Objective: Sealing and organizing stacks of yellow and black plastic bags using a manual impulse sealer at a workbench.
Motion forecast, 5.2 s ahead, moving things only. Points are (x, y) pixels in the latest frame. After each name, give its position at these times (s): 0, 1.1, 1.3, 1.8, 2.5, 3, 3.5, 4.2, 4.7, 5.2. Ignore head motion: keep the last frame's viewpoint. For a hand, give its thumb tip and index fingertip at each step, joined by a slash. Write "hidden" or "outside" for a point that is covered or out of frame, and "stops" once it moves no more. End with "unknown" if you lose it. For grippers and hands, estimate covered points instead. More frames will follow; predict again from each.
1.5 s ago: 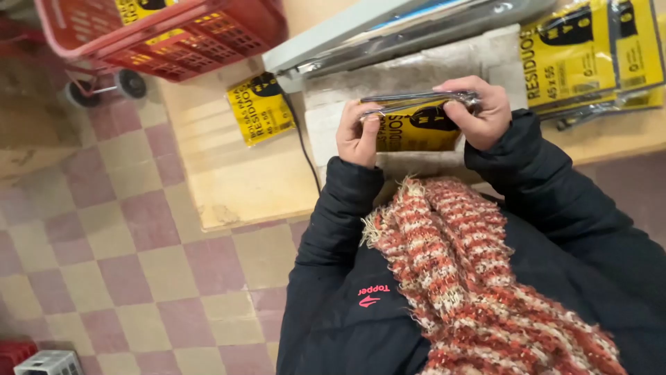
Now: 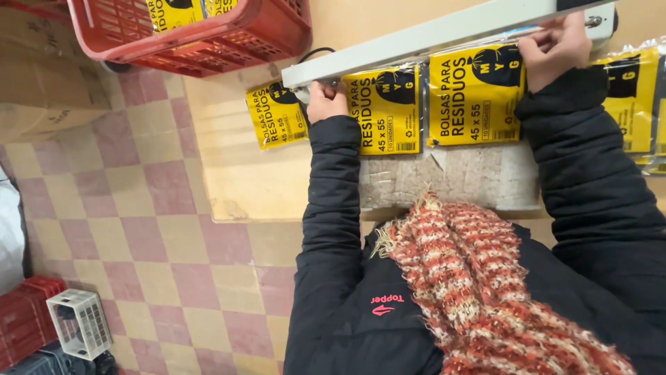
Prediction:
grey impulse sealer lever: (437, 35) (437, 35) (437, 35) (437, 35) (418, 46) (430, 53) (442, 38) (441, 35) (436, 39) (413, 40)
yellow trash bag packet: (381, 110) (380, 100) (380, 101) (377, 97) (375, 108) stops
bunch of yellow trash bag packets: hidden hidden hidden hidden hidden hidden outside outside (80, 64) (278, 130)
left hand: (341, 84)/(330, 95) (414, 97)/(403, 54) (423, 95)/(417, 51) (420, 93)/(416, 47) (428, 165)/(404, 168) (271, 127)/(267, 146) outside outside (99, 95)/(58, 63) (265, 134)/(239, 128)
right hand: (534, 42)/(543, 25) (426, 103)/(427, 46) (426, 100)/(430, 43) (428, 108)/(432, 48) (450, 35)/(468, 13) (479, 40)/(500, 19) (479, 29)/(496, 5) (473, 31)/(486, 10) (472, 34)/(492, 17) unknown

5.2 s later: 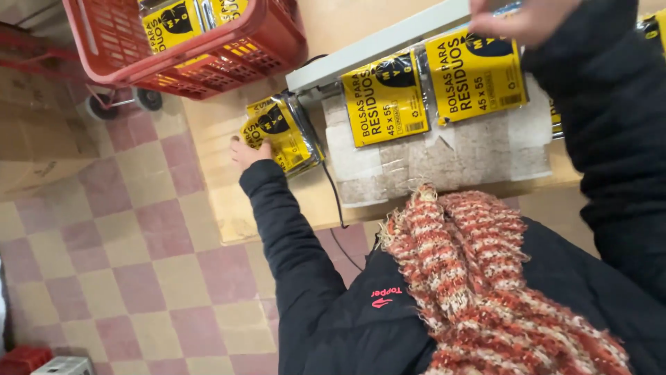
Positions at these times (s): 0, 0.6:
grey impulse sealer lever: (408, 27) (381, 31)
left hand: (269, 139)/(243, 136) (364, 96)/(341, 90)

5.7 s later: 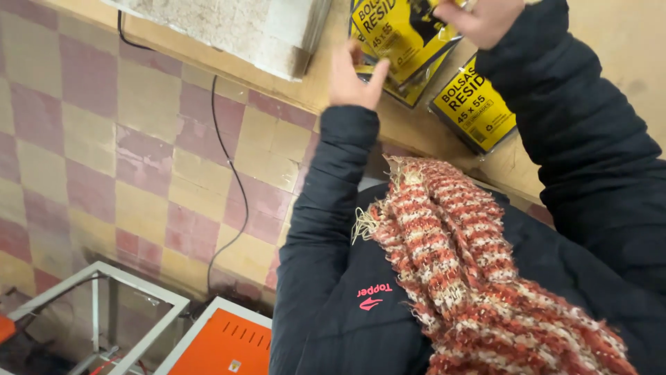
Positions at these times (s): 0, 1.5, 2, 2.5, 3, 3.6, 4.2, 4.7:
yellow trash bag packet: (404, 31) (312, 1) (325, 22) (296, 13) (308, 14) (312, 27) (317, 26) (376, 106)
left hand: (385, 64)/(360, 50) outside outside outside outside/(241, 0) (301, 10)/outside (294, 9)/(277, 0) (342, 66)/(347, 53)
right hand: (440, 19)/(446, 15) outside unknown

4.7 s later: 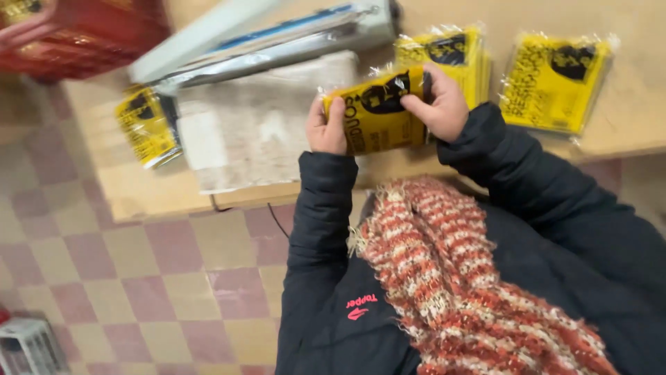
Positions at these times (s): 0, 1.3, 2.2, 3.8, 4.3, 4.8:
yellow trash bag packet: (379, 110) (532, 63) (532, 63) hidden hidden hidden
yellow trash bag packet: (442, 63) (407, 81) (422, 90) (542, 74) (571, 92) (571, 92)
yellow trash bag packet: hidden hidden (413, 62) (291, 124) (307, 103) (308, 90)
left hand: (339, 98)/(338, 88) (391, 108)/(377, 100) (368, 95)/(367, 90) (233, 123)/(242, 115) (260, 84)/(265, 81) (262, 67)/(254, 77)
right hand: (406, 97)/(405, 73) (442, 76)/(449, 67) (452, 77)/(446, 65) (580, 82)/(596, 63) (322, 57)/(326, 57) (319, 44)/(329, 46)

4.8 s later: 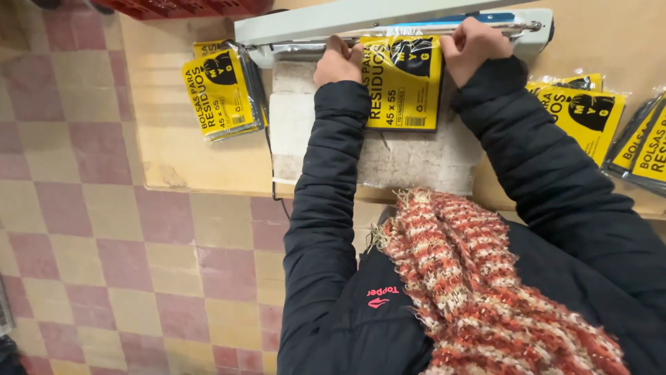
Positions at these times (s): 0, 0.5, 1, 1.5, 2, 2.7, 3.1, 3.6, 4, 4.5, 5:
grey impulse sealer lever: (380, 9) (401, 21) (418, 31) (439, 29) (446, 31) (448, 43) (479, 16) stops
yellow trash bag packet: (401, 83) (402, 89) (406, 98) (406, 98) (406, 102) (382, 99) (441, 100) (559, 156) outside outside outside
yellow trash bag packet: (578, 123) (578, 123) (578, 123) (578, 123) (578, 123) (578, 123) (578, 123) (578, 123) (538, 132) (543, 138) (539, 133)
left hand: (359, 46)/(345, 55) (358, 58)/(350, 64) (368, 66)/(353, 75) (364, 97)/(355, 115) (389, 97)/(359, 86) (360, 87)/(345, 89) (402, 109)/(392, 89) (545, 127)/(537, 124) (506, 120)/(472, 95) (484, 115)/(485, 107) (467, 96)/(464, 97)

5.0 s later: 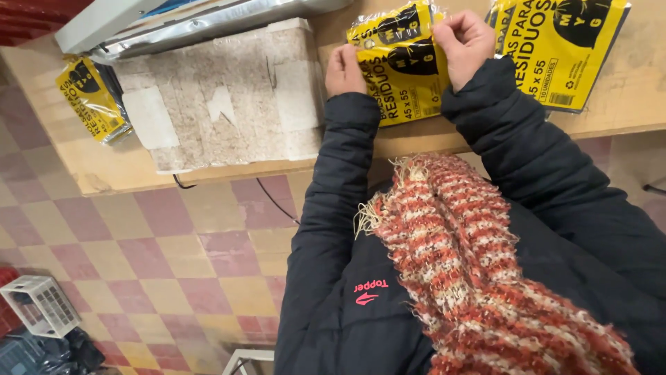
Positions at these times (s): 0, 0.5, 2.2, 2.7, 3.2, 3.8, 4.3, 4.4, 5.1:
stack of yellow and black packets: (557, 55) (557, 55) (557, 55) (518, 32) (507, 33) (493, 50) outside outside outside
left hand: (349, 49)/(350, 49) (354, 39)/(346, 34) (366, 11)/(365, 11) outside unknown

